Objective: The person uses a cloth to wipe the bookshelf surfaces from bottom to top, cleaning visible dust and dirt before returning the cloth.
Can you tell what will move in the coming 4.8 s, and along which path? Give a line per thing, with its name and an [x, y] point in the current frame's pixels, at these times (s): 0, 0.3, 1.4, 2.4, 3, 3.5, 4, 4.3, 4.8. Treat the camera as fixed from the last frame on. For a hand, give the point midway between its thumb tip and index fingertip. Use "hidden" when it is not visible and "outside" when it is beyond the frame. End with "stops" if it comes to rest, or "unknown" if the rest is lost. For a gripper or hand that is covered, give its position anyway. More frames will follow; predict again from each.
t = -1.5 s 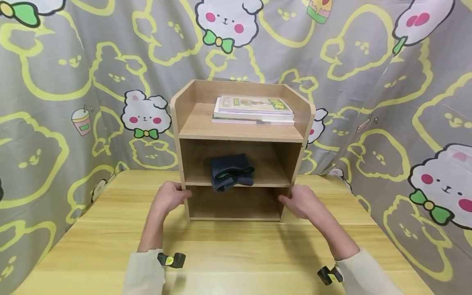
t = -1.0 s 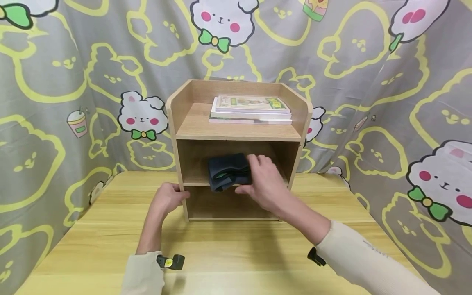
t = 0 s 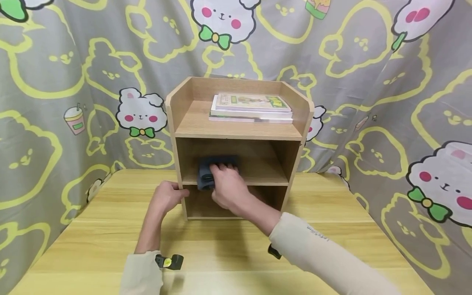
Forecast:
dark blue-gray folded cloth: [214, 169] [198, 170] [179, 151] [183, 152] [188, 160] [196, 168] [192, 173] stops
right hand: [215, 181] [197, 183] [184, 155] [187, 153] [192, 165] [189, 180] [187, 188] [190, 180] [190, 177]

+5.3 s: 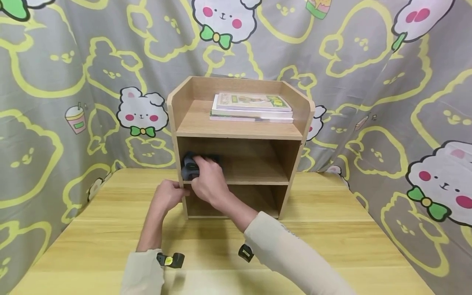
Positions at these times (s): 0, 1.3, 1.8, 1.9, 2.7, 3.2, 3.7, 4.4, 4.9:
dark blue-gray folded cloth: [194, 166] [183, 145] [200, 118] [204, 123] [220, 124] [268, 123] [258, 125] [192, 122] [193, 125]
right hand: [194, 170] [190, 146] [200, 120] [203, 124] [226, 131] [276, 127] [262, 130] [191, 129] [189, 131]

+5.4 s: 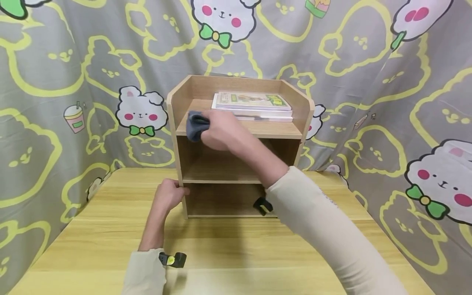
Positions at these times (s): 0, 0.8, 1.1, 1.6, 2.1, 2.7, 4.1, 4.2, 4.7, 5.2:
dark blue-gray folded cloth: [198, 125] [268, 121] [266, 123] [261, 126] [250, 125] [207, 123] [191, 122] [192, 122] [205, 124] [205, 124]
right hand: [206, 132] [271, 127] [274, 128] [271, 132] [257, 131] [204, 132] [190, 125] [189, 124] [221, 97] [309, 120]

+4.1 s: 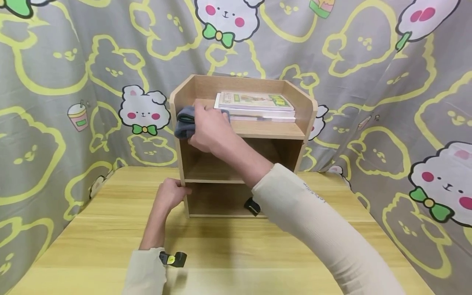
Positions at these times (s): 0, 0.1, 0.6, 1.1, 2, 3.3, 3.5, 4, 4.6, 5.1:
dark blue-gray folded cloth: [193, 122] [194, 122] [207, 124] [207, 124] [207, 124] [207, 124] [216, 120] [215, 125] [221, 78] [218, 89]
left hand: [189, 193] [189, 193] [188, 193] [188, 194] [188, 195] [221, 102] [224, 123] [210, 129] [214, 79] [211, 95]
right hand: [192, 124] [191, 124] [224, 97] [312, 121] [289, 171] [287, 178] stops

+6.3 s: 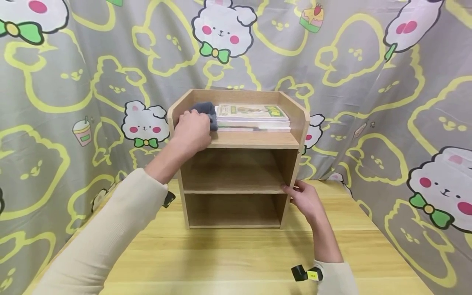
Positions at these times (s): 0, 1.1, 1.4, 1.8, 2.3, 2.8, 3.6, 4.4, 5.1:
dark blue-gray folded cloth: [206, 113] [210, 109] [208, 109] [203, 103] [206, 109] [204, 106] [201, 105] [206, 99] [206, 96]
left hand: [204, 127] [205, 119] [208, 121] [201, 111] [205, 123] [207, 115] [205, 122] [209, 114] [209, 103]

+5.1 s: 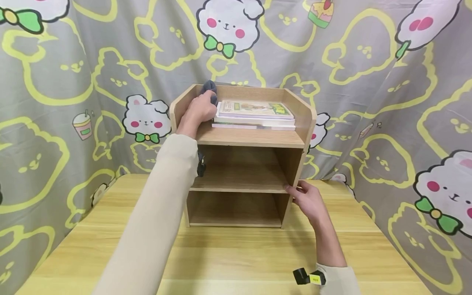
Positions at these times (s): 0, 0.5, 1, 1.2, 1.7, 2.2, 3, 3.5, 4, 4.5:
dark blue-gray folded cloth: [209, 92] [212, 94] [211, 99] [210, 102] [209, 104] [212, 96] [211, 93] [211, 95] [210, 99] [207, 105]
left hand: [212, 99] [213, 104] [211, 114] [210, 119] [210, 120] [211, 108] [212, 103] [209, 108] [210, 114] [209, 123]

